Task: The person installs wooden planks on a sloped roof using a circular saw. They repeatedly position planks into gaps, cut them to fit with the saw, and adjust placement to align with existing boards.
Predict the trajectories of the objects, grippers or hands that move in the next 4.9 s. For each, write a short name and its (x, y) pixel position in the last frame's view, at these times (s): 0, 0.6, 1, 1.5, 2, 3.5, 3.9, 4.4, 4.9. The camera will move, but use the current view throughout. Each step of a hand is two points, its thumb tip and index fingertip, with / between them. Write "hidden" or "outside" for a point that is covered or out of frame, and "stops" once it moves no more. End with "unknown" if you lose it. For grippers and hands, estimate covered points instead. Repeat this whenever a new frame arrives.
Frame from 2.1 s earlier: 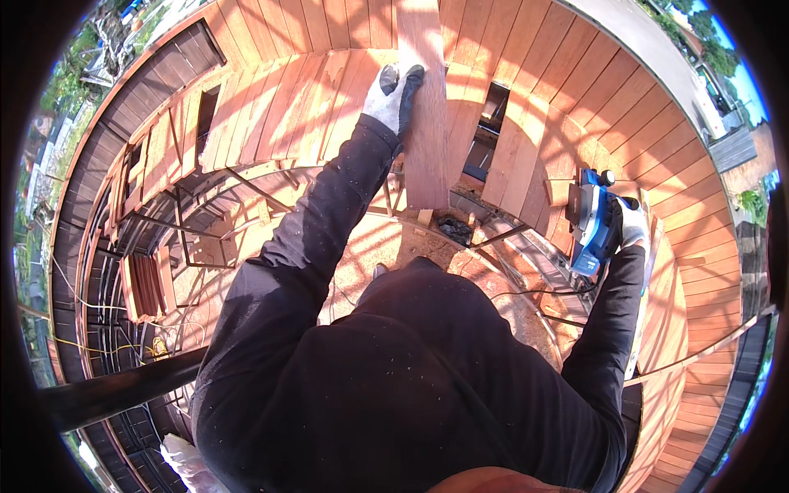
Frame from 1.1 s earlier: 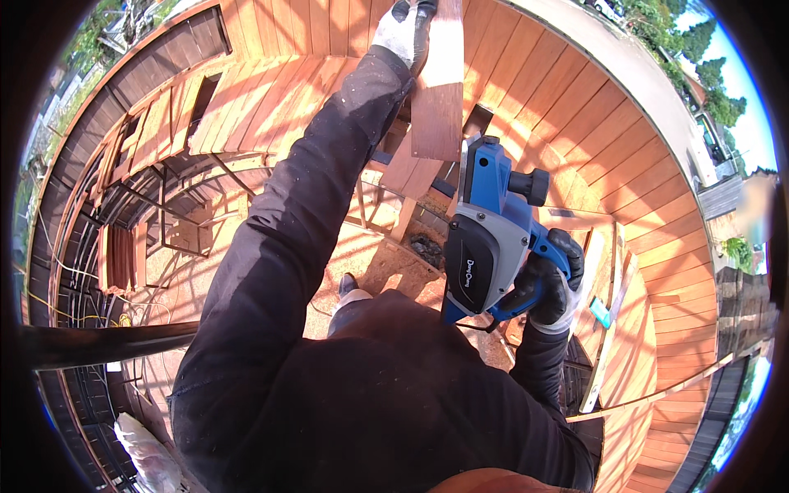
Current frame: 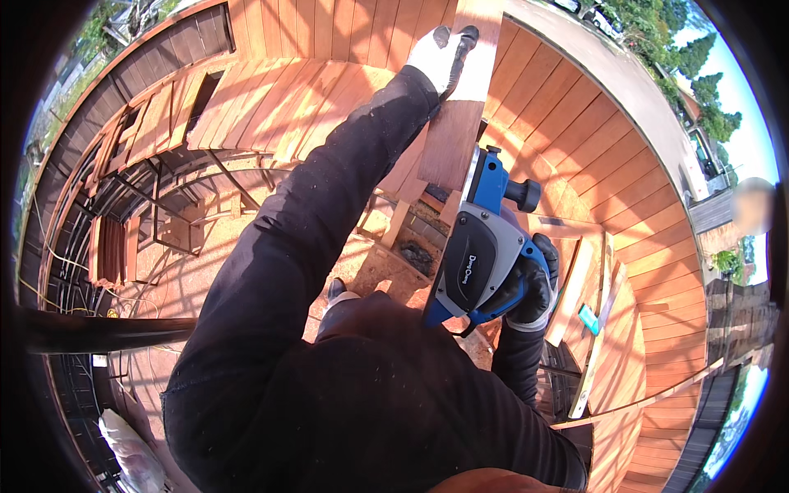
blue electric hand planer: (483, 246) (499, 207) (473, 236) (504, 194) (464, 232) (574, 283) (562, 277) (555, 256) (553, 253)
reddish wooden plank: (464, 86) (464, 129) (452, 86) (462, 145) (436, 78) (388, 127) (433, 157) (449, 172) (448, 171)
left hand: (470, 39)/(463, 45) (466, 94)/(462, 95) (451, 53)/(455, 56) (452, 136)/(455, 142) (437, 50)/(435, 52) (371, 108)/(384, 101) (434, 144)/(435, 124) (456, 148)/(451, 136) (453, 148)/(449, 135)
right hand: (543, 266)/(539, 234) (558, 232)/(556, 205) (534, 257)/(530, 226) (564, 221)/(556, 190) (526, 251)/(520, 221) (603, 301)/(611, 285) (591, 287)/(600, 276) (580, 270)/(590, 261) (579, 264)/(588, 254)

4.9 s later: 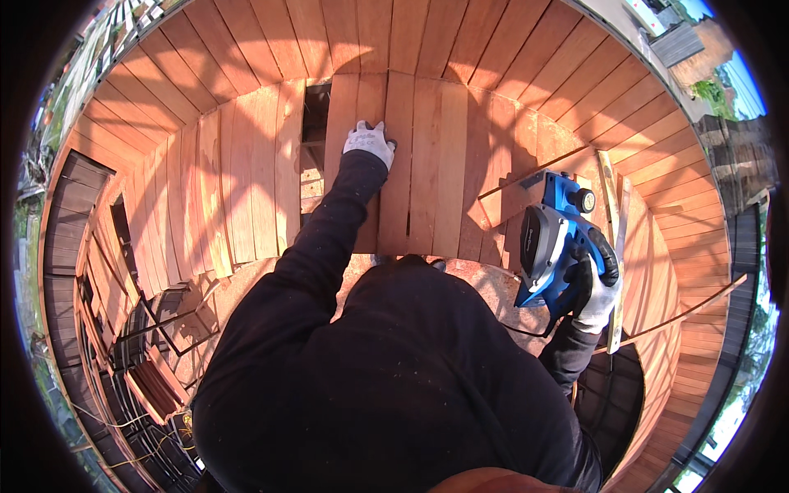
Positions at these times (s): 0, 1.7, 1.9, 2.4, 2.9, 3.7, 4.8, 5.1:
blue electric hand planer: (552, 244) (541, 214) stops
reddish wooden plank: (338, 142) (338, 142) (338, 142) (338, 142) (338, 142) (338, 142) (342, 167) (346, 167)
left hand: (389, 140)/(377, 123) (402, 249)/(404, 254) (400, 249)/(406, 251) (404, 244)/(411, 255) (402, 238)/(407, 252) (340, 151)/(328, 142) (348, 108)/(334, 98) (336, 115)/(320, 111)
right hand: (585, 252)/(594, 232) (562, 202)/(560, 187) (557, 197)/(563, 176) (558, 198)/(564, 175) (558, 197)/(563, 176) (558, 201)/(564, 179) (558, 200)/(566, 179) (561, 199)/(571, 177)

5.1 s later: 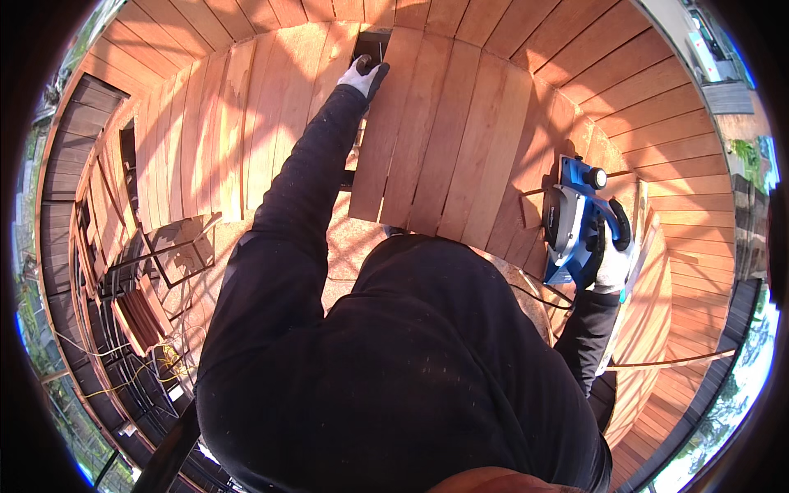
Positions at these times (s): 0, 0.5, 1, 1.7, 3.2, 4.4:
blue electric hand planer: (574, 224) (574, 221) (577, 221) (572, 219) (568, 223) (571, 294)
reddish wooden plank: (444, 138) (444, 138) (444, 138) (444, 138) (443, 130) (532, 60)
reddish wooden plank: (382, 126) (381, 125) (382, 125) (401, 161) stops
left hand: (381, 68)/(363, 60) (393, 95)/(384, 82) (387, 95)/(363, 71) (396, 219)/(409, 221) (406, 195)/(419, 188) (588, 68)/(547, 44)
right hand: (599, 219)/(613, 200) (599, 222)/(613, 203) (603, 219)/(613, 203) (597, 212)/(610, 196) (591, 210)/(608, 192) (609, 328)/(621, 299)

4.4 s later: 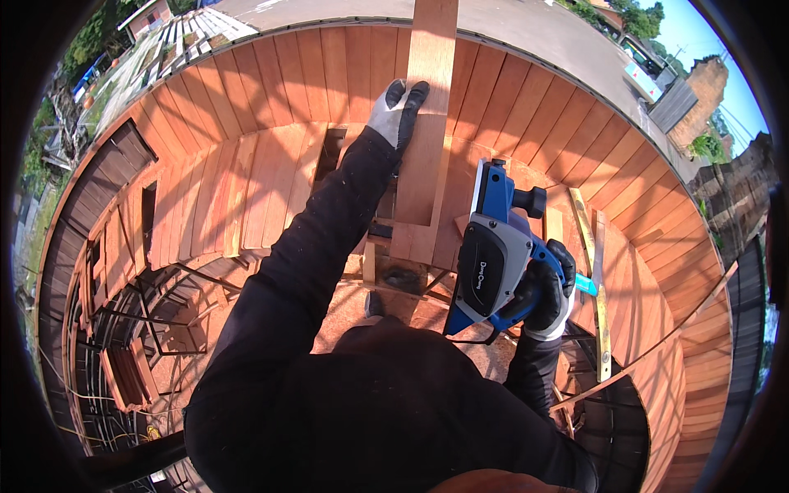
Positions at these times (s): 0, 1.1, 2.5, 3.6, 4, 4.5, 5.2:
blue electric hand planer: (499, 253) (525, 255) (609, 209) (545, 276) (518, 278) (535, 262) (568, 241)
reddish wooden plank: (425, 111) (501, 143) (516, 216) (454, 149) (498, 141) (514, 160) (516, 182)
left hand: (422, 84)/(414, 89) (484, 151)/(489, 144) (460, 289)/(466, 270) (456, 110)/(451, 97) (505, 93)/(497, 77) (523, 113)/(517, 98) (492, 188)/(490, 155)
right hand: (549, 266)/(552, 242) (574, 280)/(577, 251) (652, 249)/(652, 218) (599, 302)/(601, 273) (572, 300)/(572, 270) (587, 291)/(584, 260) (612, 272)/(612, 237)

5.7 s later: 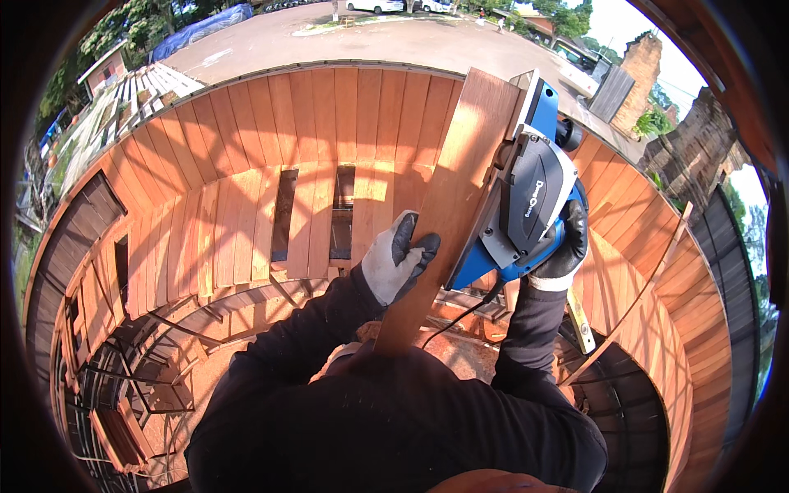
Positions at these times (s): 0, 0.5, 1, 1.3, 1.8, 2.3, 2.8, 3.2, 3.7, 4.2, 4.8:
blue electric hand planer: (528, 185) (573, 144) (534, 267) (526, 314) (520, 331) (512, 327) (510, 319) (496, 300) (480, 265) (471, 264) (471, 264)
reddish wooden plank: (450, 203) (465, 223) (322, 232) (326, 235) (343, 221) stops
left hand: (420, 247)/(426, 216) (429, 261)/(437, 234) (320, 214)/(320, 209) (329, 214)/(314, 203) (346, 200)/(334, 192) (341, 200)/(336, 197) (348, 210)/(344, 194) (355, 223)/(352, 204) (365, 205)/(357, 188) (373, 202)/(360, 184) (353, 293)/(358, 245)
right hand: (579, 208)/(572, 181) (628, 173)/(618, 146) (577, 275)/(582, 256) (558, 321)/(558, 306) (541, 342)/(551, 321) (533, 341)/(538, 319) (531, 329)/(537, 305) (523, 295)/(529, 277) (500, 252)/(504, 238) (492, 257)/(495, 243) (492, 255)/(494, 244)

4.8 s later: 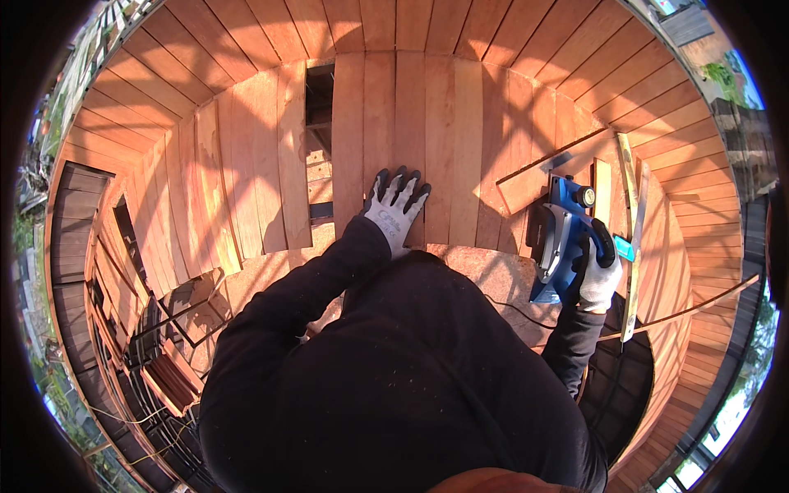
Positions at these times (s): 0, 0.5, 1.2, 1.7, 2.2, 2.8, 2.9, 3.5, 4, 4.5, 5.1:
reddish wooden plank: (348, 142) (348, 142) (351, 150) stops
left hand: (417, 248)/(426, 187) (414, 246)/(425, 189) (359, 127)/(331, 104) (357, 99)/(347, 86) (361, 100)/(349, 84) (362, 93)/(355, 89) (362, 92)/(354, 91) (420, 99)/(429, 74) (414, 127)/(408, 90) (476, 227)/(475, 192) (411, 300)/(417, 284)
right hand: (588, 242)/(593, 226) (589, 241)/(595, 224) (592, 238)/(598, 222) (590, 241)/(597, 227) (595, 239)/(602, 226) (594, 242)/(603, 226) (594, 248)/(602, 233) (593, 248)/(601, 232) (594, 245)/(601, 230) (589, 238)/(598, 222) (594, 237)/(626, 217)

